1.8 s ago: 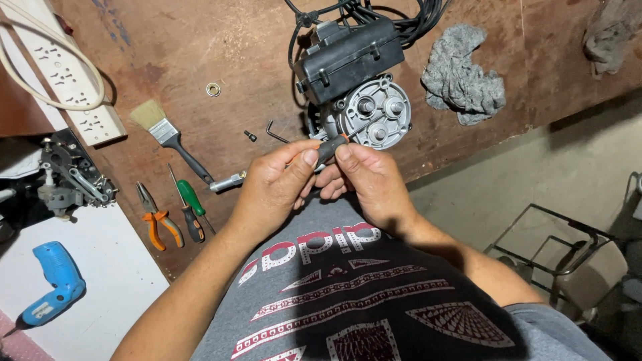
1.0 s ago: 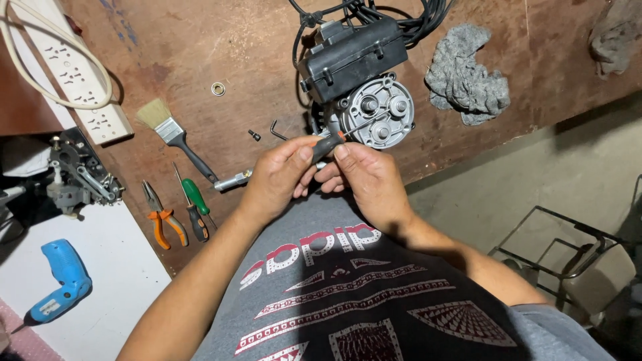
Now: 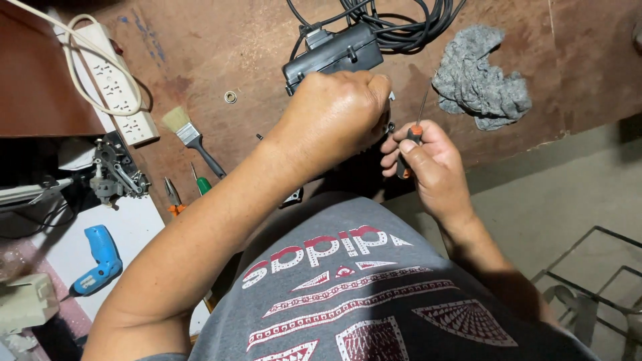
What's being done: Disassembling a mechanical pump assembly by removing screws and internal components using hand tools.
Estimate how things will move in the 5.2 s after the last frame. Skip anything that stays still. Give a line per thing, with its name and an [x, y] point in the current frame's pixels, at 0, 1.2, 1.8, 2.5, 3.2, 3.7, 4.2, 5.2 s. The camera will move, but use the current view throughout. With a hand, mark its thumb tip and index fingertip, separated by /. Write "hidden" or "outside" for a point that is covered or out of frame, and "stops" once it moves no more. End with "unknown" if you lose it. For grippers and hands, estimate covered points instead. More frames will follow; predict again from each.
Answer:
orange and black flathead screwdriver: [415, 131] [415, 106] [418, 103] [416, 103] [437, 94] hidden hidden hidden
silver seal ring: hidden [335, 143] [340, 137] [343, 138] [289, 129] [240, 39] outside hidden
left hand: [373, 111]/[366, 102] [326, 139]/[340, 145] [330, 132]/[342, 141] [334, 134]/[341, 142] [280, 127]/[288, 133] [235, 39]/[238, 49] outside [245, 101]/[235, 91]
right hand: [404, 142]/[397, 138] [391, 114]/[394, 103] [389, 114]/[397, 101] [387, 114]/[395, 102] [413, 104]/[414, 98] [394, 92]/[393, 94] [396, 97]/[397, 96] [415, 146]/[416, 142]

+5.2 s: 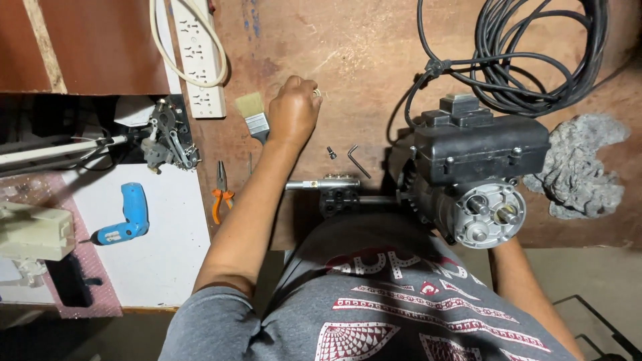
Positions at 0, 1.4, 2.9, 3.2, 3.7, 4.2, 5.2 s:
orange and black flathead screwdriver: hidden [489, 192] [444, 239] [441, 235] [446, 241] [437, 236] [444, 240]
left hand: [320, 99]/[313, 85] [396, 201]/[398, 175] [417, 274]/[444, 236] [412, 273]/[441, 235] [426, 279]/[452, 242] [405, 272]/[433, 234] [413, 269]/[444, 237]
right hand: [479, 209]/[481, 206] [507, 176]/[488, 175] [454, 239]/[419, 235] [447, 240]/[413, 226] [454, 242]/[420, 239] [445, 241]/[414, 225] [450, 243]/[423, 242]

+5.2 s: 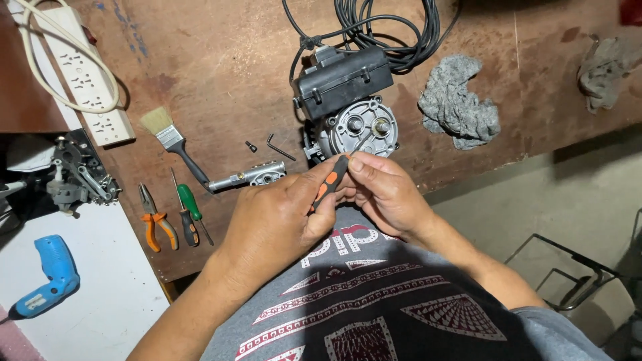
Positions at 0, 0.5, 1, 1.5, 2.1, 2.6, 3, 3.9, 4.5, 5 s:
orange and black flathead screwdriver: [342, 162] [333, 162] [406, 168] [409, 167] [406, 150] [403, 136] [406, 130] [391, 115] [430, 120] [414, 174]
left hand: [325, 197]/[337, 156] [311, 199]/[320, 161] [375, 245]/[375, 184] [366, 166]/[360, 138] [370, 169]/[358, 147] [367, 171]/[359, 144] [364, 170]/[355, 145] [363, 170]/[351, 148] [364, 166]/[352, 143] [351, 167]/[348, 154]
right hand: [349, 164]/[330, 174] [338, 165]/[313, 170] [403, 177]/[382, 174] [410, 171]/[397, 148] [404, 173]/[399, 146] [425, 166]/[408, 136] [437, 153]/[409, 130] [415, 111]/[400, 110] [433, 134]/[418, 114] [413, 184]/[401, 165]

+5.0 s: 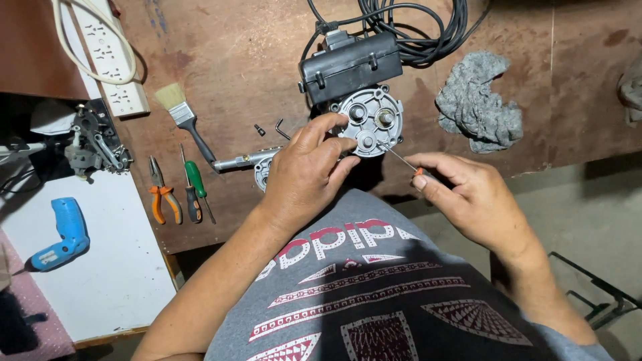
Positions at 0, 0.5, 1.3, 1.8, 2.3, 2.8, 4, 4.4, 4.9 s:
orange and black flathead screwdriver: [418, 171] [372, 167] [320, 150] [317, 141] [312, 139] [312, 145] outside outside outside
silver seal ring: [367, 141] [367, 141] [367, 141] [367, 141] [367, 141] [367, 139] hidden outside outside
left hand: [354, 159]/[351, 145] [367, 217]/[348, 153] [297, 158]/[292, 154] [299, 136]/[275, 161] [295, 141]/[289, 156] [295, 148]/[297, 159] [264, 6]/[253, 5] outside outside
right hand: [416, 182]/[406, 162] [369, 173]/[364, 163] [329, 151]/[313, 146] [335, 143]/[316, 153] [335, 156]/[327, 157] [369, 149]/[377, 129] [305, 170]/[302, 160] [330, 185]/[324, 177] [348, 198]/[343, 188]

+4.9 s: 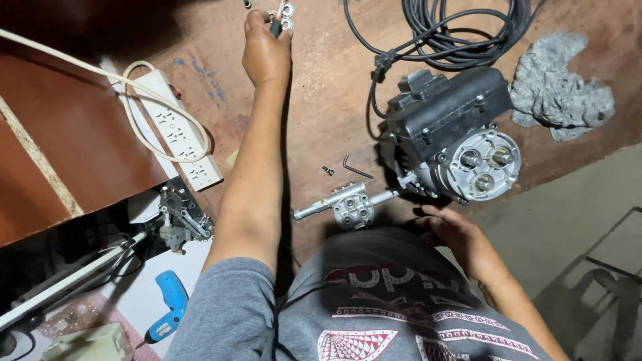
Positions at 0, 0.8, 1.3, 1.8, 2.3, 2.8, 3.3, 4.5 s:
orange and black flathead screwdriver: [278, 20] [281, 127] [441, 222] [467, 204] [484, 188] [315, 165] [286, 160] [280, 165]
pump motor with black electrical box: [455, 135] [455, 135] [455, 135] [455, 135] [455, 135] [455, 135] [455, 135] [441, 138]
left hand: [288, 31]/[268, 22] [287, 132]/[277, 132] [421, 232]/[419, 211] [445, 224]/[454, 196] [442, 201]/[446, 193] [316, 173]/[311, 163] [294, 167]/[279, 162] [480, 182]/[469, 132]
right hand: [434, 222]/[420, 209] [488, 225]/[478, 211] [502, 189]/[502, 176] [493, 187]/[491, 175] [491, 187]/[495, 180] [498, 175]/[497, 162] [507, 149]/[492, 132] [474, 152]/[450, 134]

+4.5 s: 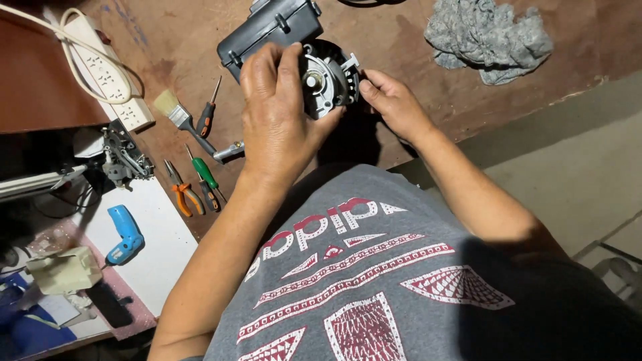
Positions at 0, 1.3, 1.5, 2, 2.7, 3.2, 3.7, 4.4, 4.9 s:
pump motor with black electrical box: [298, 62] [321, 66] [318, 61] [319, 59] [319, 60] [324, 63] [310, 76] [288, 82] [297, 78]
silver pump head with pipes: [237, 150] [237, 150] [237, 150] [237, 150] [237, 150] [237, 150] [259, 154] [253, 149] [240, 153]
left hand: [339, 109]/[297, 47] [320, 146]/[282, 85] [315, 137]/[286, 83] [320, 130]/[291, 89] [324, 136]/[289, 89] [290, 142]/[272, 112] [285, 171]/[270, 145] [276, 167]/[262, 141] [275, 165]/[257, 140]
right hand: [360, 85]/[350, 70] [363, 98]/[356, 71] [359, 104]/[352, 73] [353, 87]/[340, 68] [360, 83]/[350, 62] [374, 84]/[371, 58] [359, 126]/[373, 87] [313, 123]/[344, 63] [322, 125]/[348, 59]

